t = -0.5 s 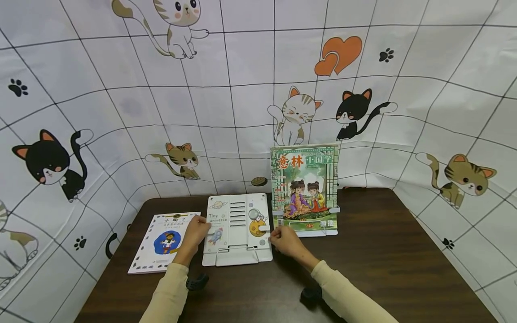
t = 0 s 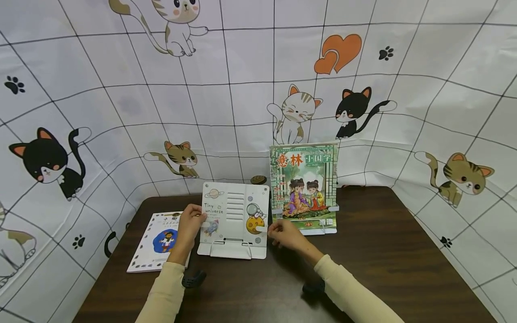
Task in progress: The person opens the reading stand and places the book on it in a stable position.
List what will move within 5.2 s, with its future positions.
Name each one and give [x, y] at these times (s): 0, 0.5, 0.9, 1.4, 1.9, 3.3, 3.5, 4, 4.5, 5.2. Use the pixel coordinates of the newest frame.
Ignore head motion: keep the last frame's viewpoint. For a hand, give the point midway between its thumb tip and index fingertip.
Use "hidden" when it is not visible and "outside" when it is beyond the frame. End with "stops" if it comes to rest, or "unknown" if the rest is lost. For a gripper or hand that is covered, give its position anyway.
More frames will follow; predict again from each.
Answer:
white folding reading stand with space cartoons: [234, 220] [232, 219] [229, 220] [225, 222] [219, 224] [211, 216] stops
left hand: [202, 212] [200, 210] [199, 205] [199, 202] [206, 192] [207, 202] [204, 200] [197, 198] stops
right hand: [266, 230] [259, 210] [254, 217] [245, 224] [220, 232] [208, 224] [223, 224] [253, 223] [254, 219] [251, 211]

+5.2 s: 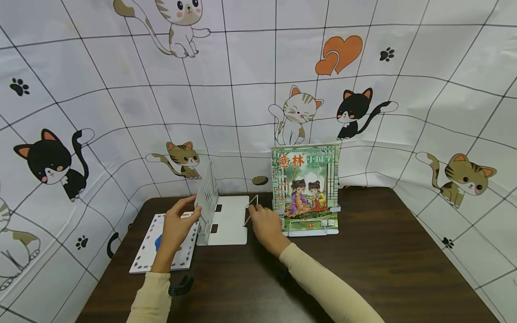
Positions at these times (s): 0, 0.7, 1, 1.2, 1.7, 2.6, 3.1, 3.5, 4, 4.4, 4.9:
white folding reading stand with space cartoons: [212, 214] [217, 209] [223, 205] [227, 204] [232, 203] [233, 206] [233, 207] stops
left hand: [197, 201] [198, 199] [196, 193] [196, 188] [199, 181] [199, 187] [199, 192] [200, 197] [199, 199] stops
right hand: [252, 212] [246, 210] [240, 216] [235, 221] [221, 225] [239, 228] [240, 226] [241, 226] [247, 216] [260, 187] [256, 187]

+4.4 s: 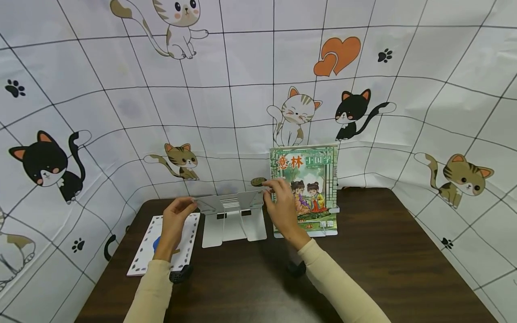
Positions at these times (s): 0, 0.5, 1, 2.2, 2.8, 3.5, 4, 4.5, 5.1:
white folding reading stand with space cartoons: [232, 212] [231, 213] [228, 216] [236, 225] [235, 225] [233, 223] [233, 214] [235, 208] [234, 208]
left hand: [194, 201] [194, 203] [200, 218] [225, 203] [227, 188] [226, 187] [210, 188] [205, 194] [204, 197]
right hand: [259, 189] [254, 189] [251, 180] [248, 202] [242, 241] [241, 238] [255, 216] [261, 198] [261, 195]

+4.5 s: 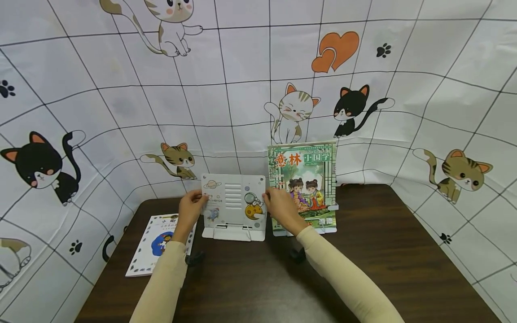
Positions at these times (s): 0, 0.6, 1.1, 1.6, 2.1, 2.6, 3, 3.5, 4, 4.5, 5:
white book with blue circle on cover: [163, 244] [163, 244] [163, 244] [163, 244] [166, 244] [169, 246] [167, 246] [167, 243] [179, 229] [196, 215] [213, 198]
left hand: [203, 193] [202, 196] [191, 200] [157, 229] [141, 238] [143, 238] [140, 235] [140, 232] [153, 219] [172, 206] [188, 191]
right hand: [260, 196] [260, 194] [254, 197] [214, 240] [196, 246] [195, 247] [195, 246] [194, 244] [206, 232] [223, 220] [241, 205]

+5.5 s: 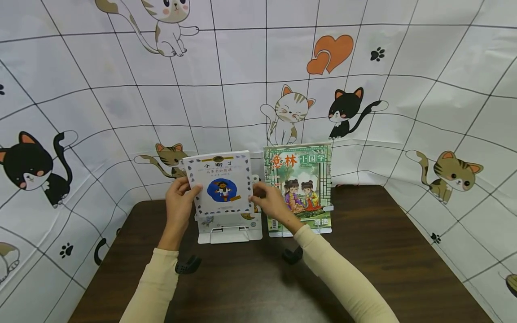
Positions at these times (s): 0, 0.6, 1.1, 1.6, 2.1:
white book with blue circle on cover: [221, 186] [223, 187] [225, 193] [225, 202] hidden
left hand: [196, 182] [201, 181] [202, 187] [200, 197] unknown

